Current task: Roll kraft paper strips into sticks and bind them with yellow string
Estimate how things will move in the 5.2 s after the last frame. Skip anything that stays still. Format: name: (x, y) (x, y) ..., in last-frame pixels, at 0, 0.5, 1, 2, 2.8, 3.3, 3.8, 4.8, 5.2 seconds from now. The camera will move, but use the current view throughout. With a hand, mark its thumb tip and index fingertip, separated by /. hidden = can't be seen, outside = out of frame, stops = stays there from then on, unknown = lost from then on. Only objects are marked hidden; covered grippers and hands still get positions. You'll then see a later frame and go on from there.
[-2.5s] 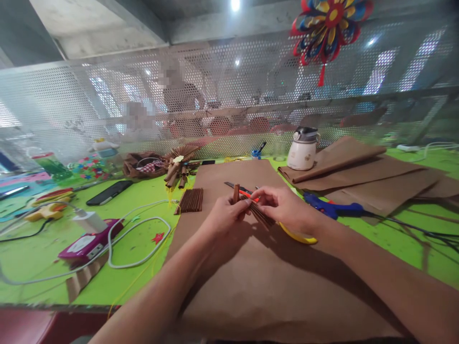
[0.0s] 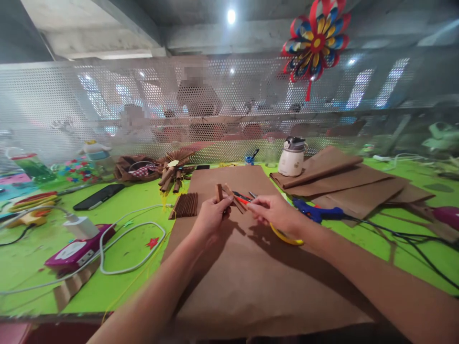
pleated kraft paper piece: (237, 202) (228, 198) (218, 193) (220, 194) (221, 193) (224, 194) (225, 195) (231, 200) (233, 204)
folded kraft paper stick: (219, 194) (212, 192) (200, 190) (202, 194) (203, 194) (208, 195) stops
large scissors with yellow and red handles: (278, 226) (276, 215) (274, 215) (269, 225) (270, 226) (270, 224) (269, 227) stops
left hand: (236, 197)/(233, 202) (227, 194)/(228, 197) (218, 191)/(217, 194) (221, 192)/(218, 194) (220, 193)/(220, 195) (224, 195)/(225, 198) (224, 194)/(226, 198) (228, 198)/(229, 202) (225, 195)/(226, 199)
right hand: (251, 206)/(253, 213) (285, 223)/(277, 212) (274, 223)/(267, 203) (263, 237)/(263, 216) (268, 237)/(266, 219) stops

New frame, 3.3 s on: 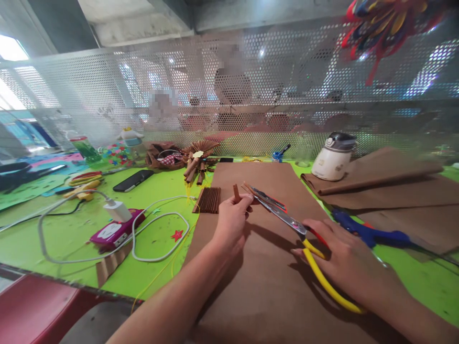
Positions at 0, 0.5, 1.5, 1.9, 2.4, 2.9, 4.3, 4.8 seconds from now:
pleated kraft paper piece: (255, 196) (256, 197) (263, 204) (265, 208) (263, 212) (265, 210) (269, 216) (254, 218)
large scissors with yellow and red handles: (306, 237) (305, 241) (304, 241) (307, 243) (306, 242) (308, 241) (312, 236) (320, 218)
left hand: (255, 196)/(256, 200) (255, 196)/(257, 200) (259, 202)/(260, 206) (256, 197)/(256, 202) (254, 199)/(257, 207) (257, 197)/(260, 205) (260, 204)/(263, 213) (258, 200)/(256, 204)
right hand: (302, 248)/(301, 227) (299, 251)/(299, 229) (298, 251)/(297, 231) (301, 253)/(302, 231) (305, 253)/(303, 231) (302, 251)/(302, 233) (307, 240)/(305, 226) (322, 216)/(326, 206)

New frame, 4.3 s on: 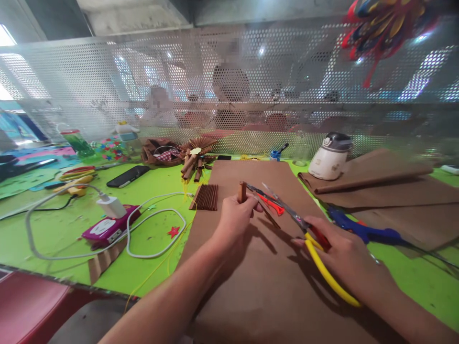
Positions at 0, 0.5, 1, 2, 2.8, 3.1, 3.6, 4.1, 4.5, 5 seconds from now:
pleated kraft paper piece: (267, 213) (252, 215) (251, 217) (263, 224) (274, 216) (275, 215) (280, 229) (278, 218) (278, 214) (280, 208)
folded kraft paper stick: (242, 193) (241, 191) (242, 194) (250, 197) (256, 202) (260, 201) (267, 206) (258, 197) (252, 194) (249, 193)
large scissors with yellow and red handles: (308, 233) (317, 216) (331, 219) stops
left hand: (258, 201)/(261, 209) (256, 197)/(254, 201) (258, 198)/(255, 202) (281, 205)/(270, 201) (276, 212)/(272, 213) (280, 212)/(281, 216) (297, 218)/(292, 222) (279, 205)/(269, 212) (271, 199)/(260, 207) (266, 194)/(262, 204)
right hand: (303, 237)/(302, 223) (318, 214)/(321, 204) (279, 218)/(284, 219) unknown

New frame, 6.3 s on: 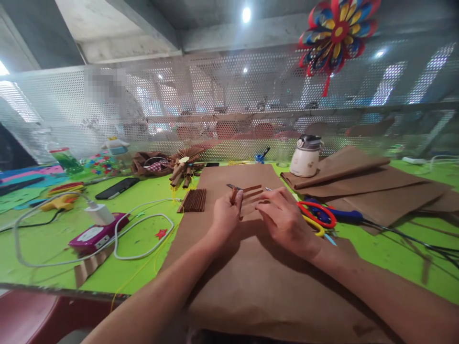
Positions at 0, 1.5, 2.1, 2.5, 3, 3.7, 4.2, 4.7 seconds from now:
pleated kraft paper piece: (252, 200) (257, 199) (236, 187) (230, 182) (232, 176) stops
folded kraft paper stick: (234, 197) (232, 195) (213, 190) (206, 187) stops
large scissors with yellow and red handles: (305, 211) (305, 211) (293, 209) (289, 186) (263, 214) (265, 214) stops
left hand: (243, 193)/(243, 207) (251, 201)/(254, 201) (229, 190)/(227, 192) (223, 187)/(220, 191) (225, 183)/(226, 187) (228, 183)/(230, 187) (227, 184)/(228, 189) (228, 184)/(226, 190)
right hand: (267, 211)/(257, 210) (259, 201)/(265, 210) (305, 222)/(290, 205) (291, 202)/(284, 185) (255, 220)/(258, 205) (260, 219)/(258, 204) (260, 219)/(259, 207) (260, 219)/(261, 208)

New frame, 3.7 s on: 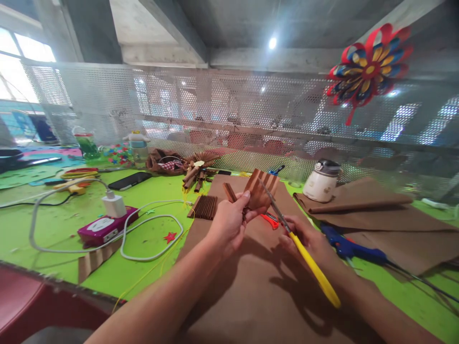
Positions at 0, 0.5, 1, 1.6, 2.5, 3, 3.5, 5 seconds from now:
pleated kraft paper piece: (260, 190) (259, 190) (260, 191) (269, 198) (269, 198) (271, 198) (270, 202) (290, 232)
folded kraft paper stick: (230, 194) (230, 194) (230, 193) (239, 199) (238, 198) (238, 198) (240, 199) (274, 221)
large scissors with yellow and red handles: (292, 235) (293, 236) (294, 236) (294, 232) (293, 233) (294, 235) (293, 236) (346, 247)
left hand: (253, 194)/(256, 199) (251, 195)/(253, 201) (252, 196)/(251, 202) (264, 201)/(259, 210) (262, 203)/(259, 210) (262, 204)/(265, 209) (262, 205)/(267, 209) (289, 231)/(290, 239)
right hand: (279, 239)/(277, 222) (280, 239)/(277, 225) (280, 239)/(279, 227) (281, 234)/(277, 223) (281, 234)/(278, 223) (281, 235)/(278, 224) (282, 236)/(279, 222) (291, 227)/(296, 237)

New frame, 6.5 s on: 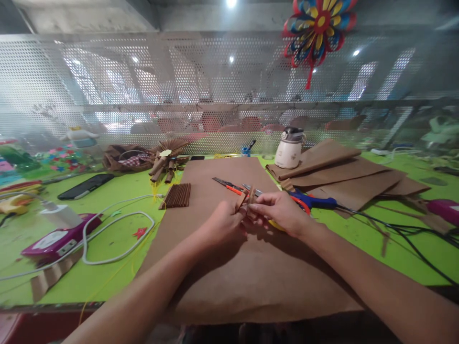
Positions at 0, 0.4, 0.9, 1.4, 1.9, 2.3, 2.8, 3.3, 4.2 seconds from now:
pleated kraft paper piece: (250, 201) (251, 198) (252, 196) (255, 196) (260, 206) (257, 194) (255, 197) (245, 206) (254, 197)
folded kraft paper stick: (240, 202) (242, 203) (243, 203) (239, 200) (242, 202) (235, 196) (235, 196) (237, 198) (226, 190)
left hand: (259, 205)/(265, 215) (262, 218)/(265, 220) (261, 212)/(265, 220) (263, 210)/(267, 200) (260, 216)/(256, 221) (256, 208)/(257, 213) (253, 210)/(251, 216) (249, 212)/(247, 221) (246, 199)/(250, 199)
right hand: (249, 206)/(254, 215) (249, 204)/(257, 214) (249, 205)/(255, 215) (250, 203)/(251, 207) (272, 177)/(277, 183) (253, 197)/(255, 208) (252, 203)/(254, 211) (253, 209)/(243, 209) (252, 198)/(251, 204)

